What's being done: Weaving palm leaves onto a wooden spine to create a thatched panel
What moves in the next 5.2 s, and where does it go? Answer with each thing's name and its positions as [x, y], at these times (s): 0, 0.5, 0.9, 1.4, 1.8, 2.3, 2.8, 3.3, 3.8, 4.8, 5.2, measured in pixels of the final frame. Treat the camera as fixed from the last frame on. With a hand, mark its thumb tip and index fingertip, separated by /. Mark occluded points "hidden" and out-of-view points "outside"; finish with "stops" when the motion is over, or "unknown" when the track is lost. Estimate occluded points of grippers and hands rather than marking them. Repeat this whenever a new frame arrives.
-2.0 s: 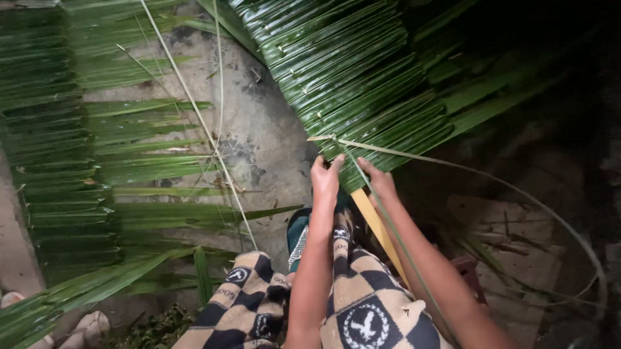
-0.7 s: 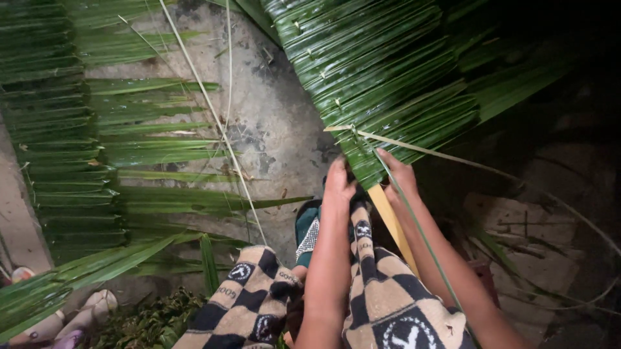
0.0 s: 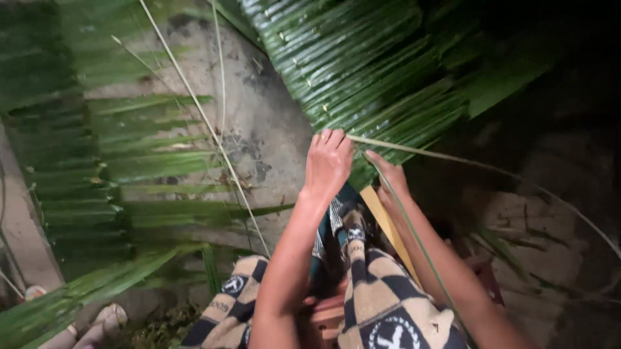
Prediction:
long thin binding strip: [577, 213] [574, 211] [588, 220] [597, 217] [594, 252] [566, 269] [554, 273] [543, 274] [543, 276] [540, 280] [560, 288]
left hand: [353, 147]/[349, 150] [357, 151]/[354, 155] [322, 162]/[317, 144] [340, 168]/[342, 165] [348, 170]/[347, 165] [344, 153]/[348, 154] [347, 151]/[351, 151] [347, 151]/[351, 150] [344, 150]/[347, 149] [338, 152]/[339, 150] [337, 168]/[335, 164]

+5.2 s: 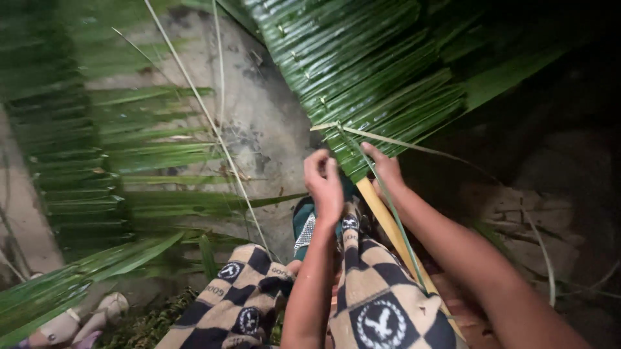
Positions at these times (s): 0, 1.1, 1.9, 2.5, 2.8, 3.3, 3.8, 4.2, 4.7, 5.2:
long thin binding strip: [551, 281] [569, 308] [524, 270] [519, 269] [514, 270] [513, 273] [512, 275] [508, 276] [513, 275] [514, 274]
left hand: [337, 160]/[335, 156] [363, 162]/[362, 162] [350, 143]/[347, 143] [347, 141]/[344, 140] [349, 147]/[344, 148] [357, 150]/[351, 154] [359, 150]/[353, 154] [359, 151]/[352, 158] [339, 135]/[340, 133] [349, 147]/[342, 139]

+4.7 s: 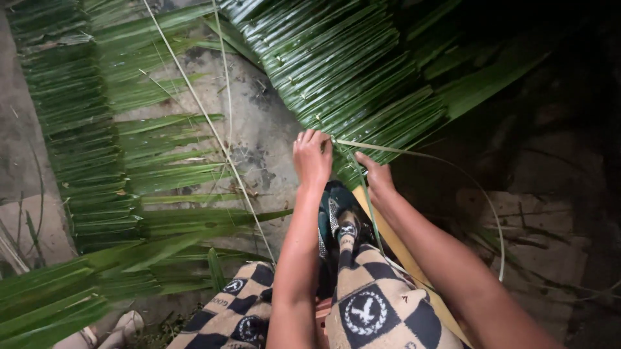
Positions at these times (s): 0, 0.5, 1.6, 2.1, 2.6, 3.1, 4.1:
palm leaf thatch panel on wooden spine: [343, 74] [345, 72] [342, 59] [346, 61] [343, 60] [342, 58] [332, 48]
long thin binding strip: [503, 267] [501, 264] [509, 276] [511, 277] [510, 277] [511, 275] [585, 150]
left hand: [328, 144]/[329, 142] [336, 153]/[328, 147] [330, 178]/[322, 173] [345, 164]/[346, 162] [347, 162]/[346, 160] [342, 164]/[342, 160] [338, 166]/[339, 162]

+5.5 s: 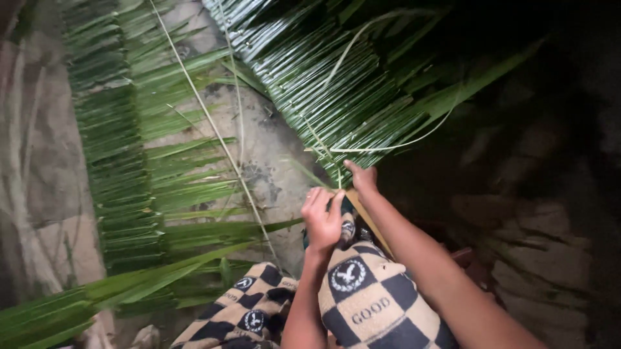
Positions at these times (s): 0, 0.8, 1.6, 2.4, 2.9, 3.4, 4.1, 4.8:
palm leaf thatch panel on wooden spine: [332, 82] [318, 58] [322, 63] [327, 64] [324, 62] [324, 57] [313, 52] [312, 58]
long thin binding strip: [412, 141] [258, 163] [293, 186] [238, 136] [231, 131] [222, 125] [221, 154] [213, 144]
left hand: [345, 190]/[341, 201] [325, 188]/[323, 173] [355, 209]/[360, 215] [347, 119]/[347, 117] [353, 115]/[345, 115] [351, 132]/[347, 138] [336, 125]/[336, 119] [323, 137]/[325, 126]

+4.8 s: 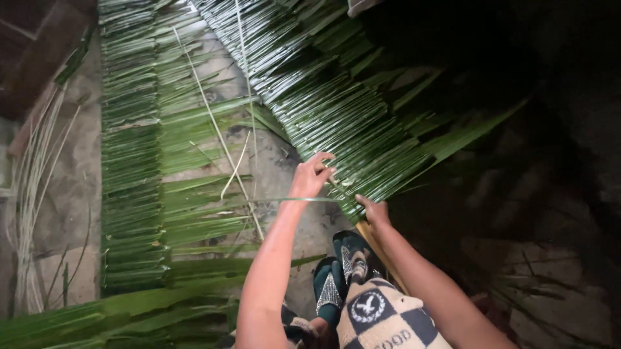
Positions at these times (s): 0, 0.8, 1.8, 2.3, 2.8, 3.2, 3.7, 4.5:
palm leaf thatch panel on wooden spine: [325, 102] [335, 106] [342, 107] [342, 111] [339, 110] stops
long thin binding strip: [234, 174] [239, 167] [246, 165] [250, 147] [241, 173] [242, 173] [250, 181] [255, 212]
left hand: [334, 172]/[336, 162] [330, 171]/[327, 184] [369, 165]/[384, 166] [335, 178]/[333, 180] [322, 184]/[331, 179] [355, 208]/[357, 206] [352, 235]/[359, 238] [327, 239]/[333, 227]

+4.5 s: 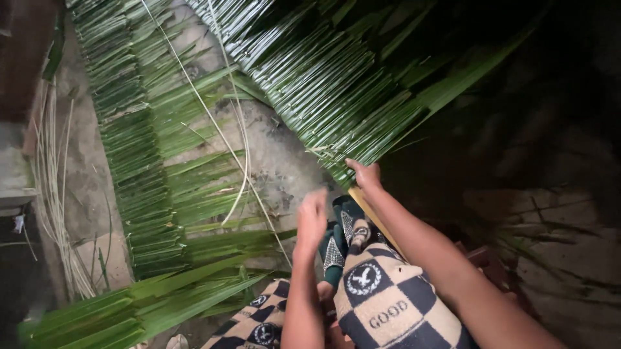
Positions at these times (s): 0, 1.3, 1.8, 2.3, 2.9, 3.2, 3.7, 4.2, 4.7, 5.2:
palm leaf thatch panel on wooden spine: [322, 74] [329, 81] [329, 82] [329, 86] stops
long thin binding strip: [243, 189] [242, 194] [242, 195] [246, 199] [246, 198] [241, 196] [225, 188] [233, 187] [232, 181] [245, 187]
left hand: [322, 210]/[327, 196] [320, 145]/[328, 137] [324, 138]/[321, 135] [332, 150]/[331, 146] [338, 149]/[337, 146] [330, 137]/[331, 138] [347, 144]/[345, 146] [342, 139]/[343, 142] [336, 143]/[338, 145] [325, 150]/[334, 150]

